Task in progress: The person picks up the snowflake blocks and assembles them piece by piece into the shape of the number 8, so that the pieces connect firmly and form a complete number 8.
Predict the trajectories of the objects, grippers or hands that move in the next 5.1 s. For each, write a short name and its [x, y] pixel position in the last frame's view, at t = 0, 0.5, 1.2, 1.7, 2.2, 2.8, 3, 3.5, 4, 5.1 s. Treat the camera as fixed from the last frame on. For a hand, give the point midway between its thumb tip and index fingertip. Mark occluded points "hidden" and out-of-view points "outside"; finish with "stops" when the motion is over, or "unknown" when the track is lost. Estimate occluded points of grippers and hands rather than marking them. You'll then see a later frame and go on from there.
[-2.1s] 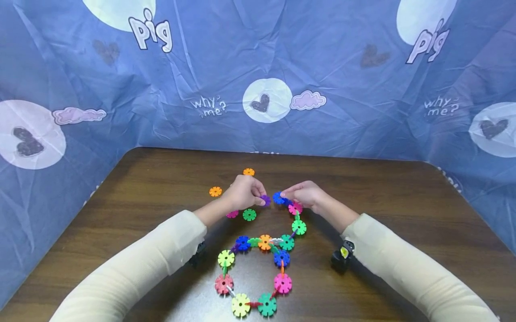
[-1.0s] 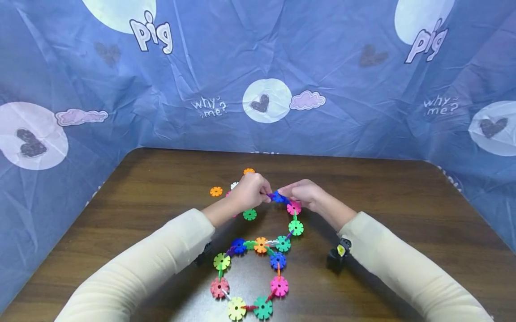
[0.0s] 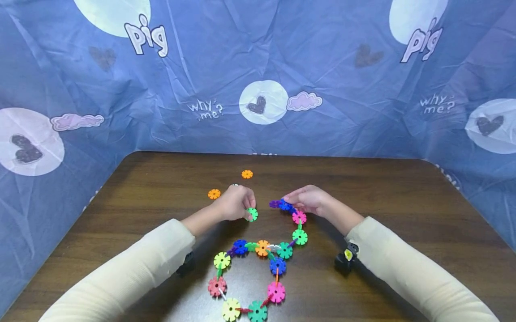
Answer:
purple snowflake block: [275, 205] [273, 205] [273, 202] [274, 204] [273, 206] [275, 202] [277, 202] [285, 197] [286, 200] [281, 202]
green snowflake block: [252, 215] [260, 205] [262, 204] [263, 205] [263, 208] [265, 198] [267, 198] [276, 194] [276, 198] [272, 199]
pink snowflake block: [230, 215] [230, 215] [230, 215] [230, 215] [230, 215] [230, 215] [230, 215] [230, 215] [230, 214] [259, 202]
left hand: [250, 211] [258, 201] [260, 200] [261, 201] [262, 203] [262, 195] [263, 194] [244, 199] [229, 212] [256, 199]
right hand: [281, 199] [279, 197] [279, 196] [277, 197] [276, 200] [279, 194] [273, 191] [277, 190] [276, 192] [271, 193]

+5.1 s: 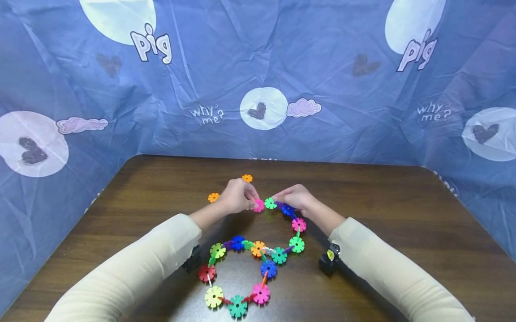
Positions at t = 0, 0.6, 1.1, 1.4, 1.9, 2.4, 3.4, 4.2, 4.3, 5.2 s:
multicolored snowflake block assembly: [258, 249] [254, 249] [245, 241] stops
pink snowflake block: [258, 206] [263, 205] [264, 199] [264, 199] [266, 198] [266, 204] [264, 207] [262, 210] [263, 211] [271, 200]
pink snowflake block: [230, 203] [230, 203] [230, 203] [230, 203] [230, 203] [228, 201] [252, 208] [254, 214] [254, 214] [261, 198]
left hand: [255, 203] [261, 203] [263, 196] [262, 196] [241, 197] [227, 202] [251, 204] [252, 210] [251, 210] [257, 194]

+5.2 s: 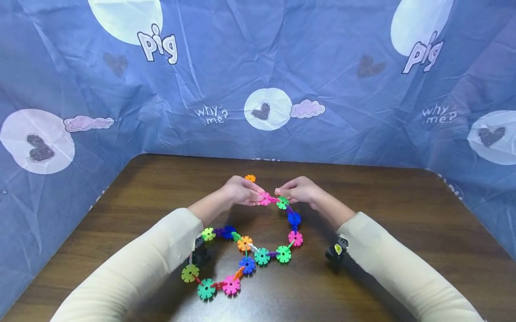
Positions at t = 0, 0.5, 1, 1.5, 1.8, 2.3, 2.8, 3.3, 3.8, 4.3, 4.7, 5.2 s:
multicolored snowflake block assembly: [245, 243] [248, 243] [256, 233] [257, 233] [257, 233] [256, 234] [256, 234] [251, 232] [246, 229] stops
purple snowflake block: [290, 210] [297, 215] [308, 219] [310, 222] [309, 222] [308, 222] [308, 221] [305, 220] [300, 221] [300, 225] stops
green snowflake block: [283, 203] [290, 207] [303, 210] [305, 213] [304, 213] [303, 213] [303, 212] [301, 212] [297, 212] [298, 215] stops
pink snowflake block: [274, 200] [281, 203] [294, 205] [297, 207] [295, 207] [294, 207] [295, 207] [294, 205] [290, 207] stops
pink snowflake block: [264, 199] [273, 201] [286, 202] [289, 204] [287, 204] [285, 204] [287, 204] [286, 201] [282, 202] [283, 203] stops
white snowflake block: hidden hidden [238, 192] [243, 196] [259, 201] [271, 203] [275, 204] stops
left hand: [260, 194] [264, 195] [236, 189] [243, 194] [257, 198] [269, 201] [273, 201] [272, 200] [271, 200] [264, 195] [248, 176] [250, 180]
right hand: [274, 192] [272, 197] [286, 198] [290, 200] [288, 200] [286, 200] [287, 200] [287, 198] [283, 199] stops

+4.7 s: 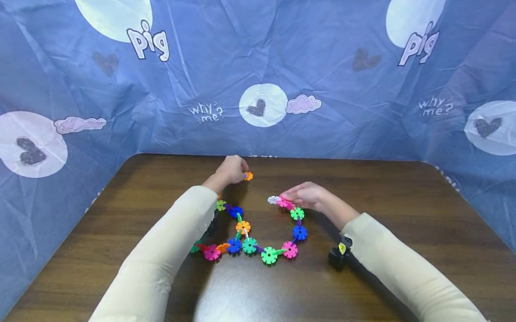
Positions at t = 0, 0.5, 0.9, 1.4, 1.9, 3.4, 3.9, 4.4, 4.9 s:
orange snowflake block: [248, 176] [250, 180] [249, 185] [258, 201] [263, 200] stops
orange snowflake block: [213, 195] [213, 195] [213, 195] [213, 195] [213, 195] [215, 194] [223, 188] [249, 201] [254, 201]
left hand: [245, 174] [247, 178] [247, 183] [254, 197] [259, 196] [212, 194] [222, 187] [246, 199] [251, 200]

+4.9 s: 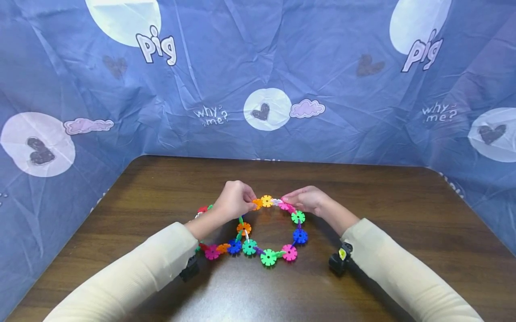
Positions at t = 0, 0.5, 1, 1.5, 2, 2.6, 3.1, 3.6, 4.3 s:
multicolored snowflake block assembly: [244, 229] [242, 227] [242, 224] [239, 222] [239, 221] [238, 222] [239, 219] [238, 218] [250, 218]
purple snowflake block: [300, 226] [298, 227] [297, 226] [293, 230] [292, 230] [291, 238] [289, 240] [289, 241] [290, 247]
green snowflake block: [298, 217] [297, 217] [297, 216] [294, 220] [293, 220] [294, 229] [293, 230] [293, 232] [293, 237]
pink snowflake block: [291, 209] [291, 208] [290, 207] [289, 210] [289, 211] [291, 219] [291, 220] [290, 222] [290, 227]
pink snowflake block: [285, 205] [285, 204] [285, 202] [285, 205] [285, 205] [288, 211] [288, 212] [288, 214] [287, 219]
white snowflake block: [277, 202] [277, 200] [277, 200] [277, 199] [277, 199] [280, 205] [280, 206] [280, 208] [279, 214]
left hand: [254, 203] [257, 202] [257, 200] [258, 197] [256, 194] [260, 199] [260, 198] [233, 206] [245, 212]
right hand: [279, 197] [280, 197] [278, 195] [278, 197] [274, 193] [272, 197] [272, 198] [271, 199] [269, 205]

